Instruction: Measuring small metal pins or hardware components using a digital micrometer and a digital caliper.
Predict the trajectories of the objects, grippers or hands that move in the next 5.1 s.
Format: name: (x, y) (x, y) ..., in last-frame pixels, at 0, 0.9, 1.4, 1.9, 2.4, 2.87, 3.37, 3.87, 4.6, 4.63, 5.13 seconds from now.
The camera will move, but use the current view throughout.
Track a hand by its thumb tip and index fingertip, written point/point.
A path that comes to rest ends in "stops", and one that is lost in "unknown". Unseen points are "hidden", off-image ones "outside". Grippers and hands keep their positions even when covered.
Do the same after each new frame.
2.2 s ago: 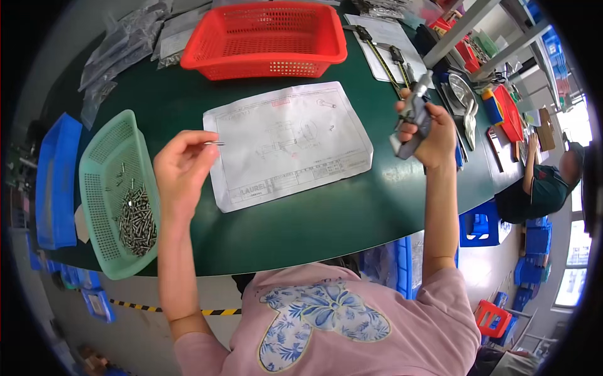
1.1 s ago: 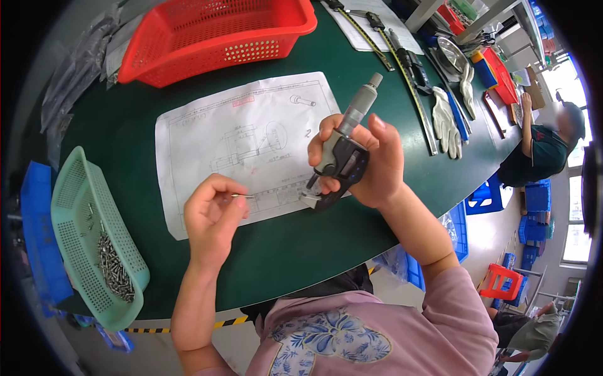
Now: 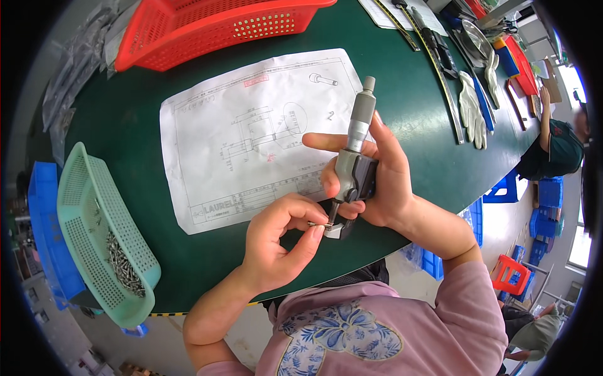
digital micrometer: (354, 171) (355, 166) (289, 191) (226, 221) (243, 188) (235, 195) (236, 196) (243, 195) stops
small metal pin: (320, 225) (279, 203) hidden hidden hidden hidden hidden hidden hidden hidden hidden
left hand: (318, 228)/(319, 219) (280, 205)/(283, 195) (221, 171)/(231, 182) (161, 178)/(161, 189) (179, 180)/(187, 180) (171, 184)/(178, 187) (173, 184)/(180, 190) (175, 183)/(183, 190) stops
right hand: (382, 110)/(303, 146) (393, 110)/(308, 134) (319, 258)/(294, 132) (305, 228)/(306, 228) (326, 162)/(326, 175) (320, 177)/(323, 168) (322, 180)/(328, 174) (323, 185)/(330, 171) (326, 192)/(328, 173) stops

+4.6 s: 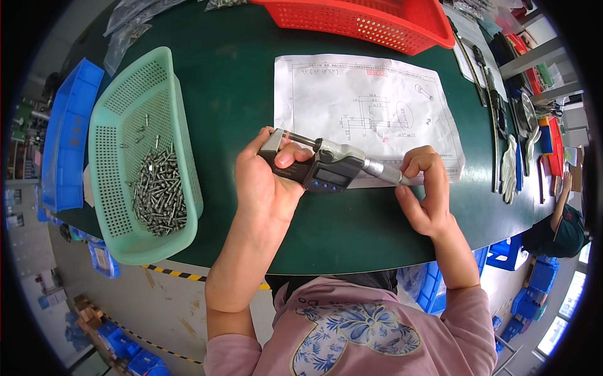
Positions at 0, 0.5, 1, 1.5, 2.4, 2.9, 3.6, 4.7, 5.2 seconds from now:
right hand: (402, 188)/(410, 173) (404, 186)/(407, 176) (401, 189)/(407, 176) (399, 188)/(407, 176) (378, 223)/(388, 200) (323, 193)/(320, 191) (403, 172)/(387, 164) (333, 216)/(326, 196) (323, 200)/(318, 182)

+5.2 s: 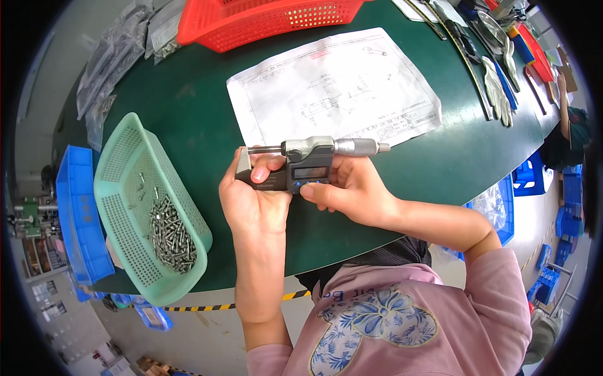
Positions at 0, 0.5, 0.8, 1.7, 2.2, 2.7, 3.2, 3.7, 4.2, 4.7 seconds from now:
right hand: (308, 194)/(300, 178) (370, 157)/(371, 137) (369, 160)/(368, 145) (311, 193)/(306, 178) (372, 163)/(375, 146) (364, 147)/(355, 143) (309, 196)/(302, 178) (335, 179)/(329, 164) (372, 161)/(369, 145) (348, 169)/(336, 155)

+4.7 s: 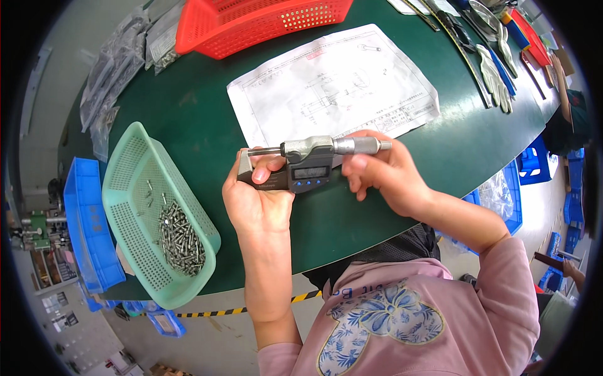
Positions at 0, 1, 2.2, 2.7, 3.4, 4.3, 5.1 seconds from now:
digital micrometer: (309, 162) (302, 160) (415, 83) (438, 40) (405, 113) (406, 117) (415, 128)
small metal pin: hidden hidden hidden hidden (355, 159) (364, 163) (376, 176)
left hand: (241, 150)/(246, 155) (238, 151)/(242, 158) (342, 101)/(349, 108) (331, 122)/(331, 127) (354, 161)/(357, 151) (362, 166)/(356, 155) (375, 181)/(371, 171)
right hand: (350, 164)/(338, 151) (359, 152)/(356, 129) (413, 76)/(381, 40) (440, 21)/(422, 11) (422, 69)/(392, 103) (422, 70)/(379, 111) (444, 80)/(398, 126)

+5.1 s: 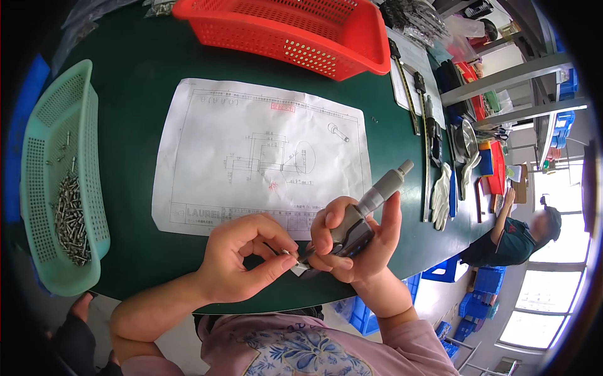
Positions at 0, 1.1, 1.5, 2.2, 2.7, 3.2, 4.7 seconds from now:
digital micrometer: (351, 228) (338, 222) (333, 222) stops
small metal pin: (291, 256) (284, 249) (278, 253) (274, 255) (271, 255) (276, 252) (282, 261)
left hand: (288, 260)/(287, 249) (284, 255)/(281, 245) (278, 255)/(275, 246) (272, 255)/(272, 246) (267, 257)/(269, 244) (267, 251)/(268, 239) (268, 255)/(267, 244)
right hand: (403, 194)/(337, 222) (388, 176)/(327, 213) (374, 173)/(310, 214) (362, 173)/(298, 209) (359, 171)/(295, 214) (360, 172)/(300, 205) (362, 172)/(296, 213)

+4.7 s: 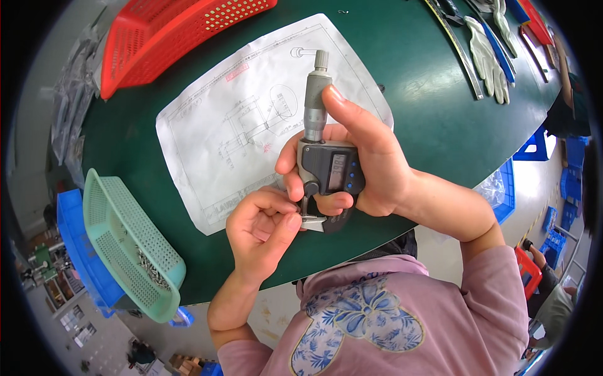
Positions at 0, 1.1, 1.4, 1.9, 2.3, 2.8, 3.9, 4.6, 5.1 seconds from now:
digital micrometer: (326, 164) (330, 161) (327, 165) (330, 161) (326, 163) (323, 162) (367, 121) (341, 138) (331, 151)
small metal pin: (311, 218) (303, 214) (300, 216) (298, 215) (295, 215) (292, 213) hidden hidden hidden
small metal pin: hidden hidden hidden hidden hidden hidden hidden (285, 178) (289, 198)
left hand: (294, 218)/(288, 208) (292, 219)/(287, 209) (293, 220)/(287, 206) (289, 218)/(283, 208) (286, 219)/(280, 211) (292, 215)/(285, 205) (156, 239)/(156, 236) (273, 178)/(273, 167) (282, 199)/(277, 186)
right hand: (336, 85)/(285, 171) (341, 83)/(283, 164) (335, 85)/(287, 170) (339, 85)/(281, 166) (339, 86)/(284, 166) (335, 81)/(289, 164) (365, 61)/(325, 106) (364, 67)/(298, 128) (349, 80)/(289, 144)

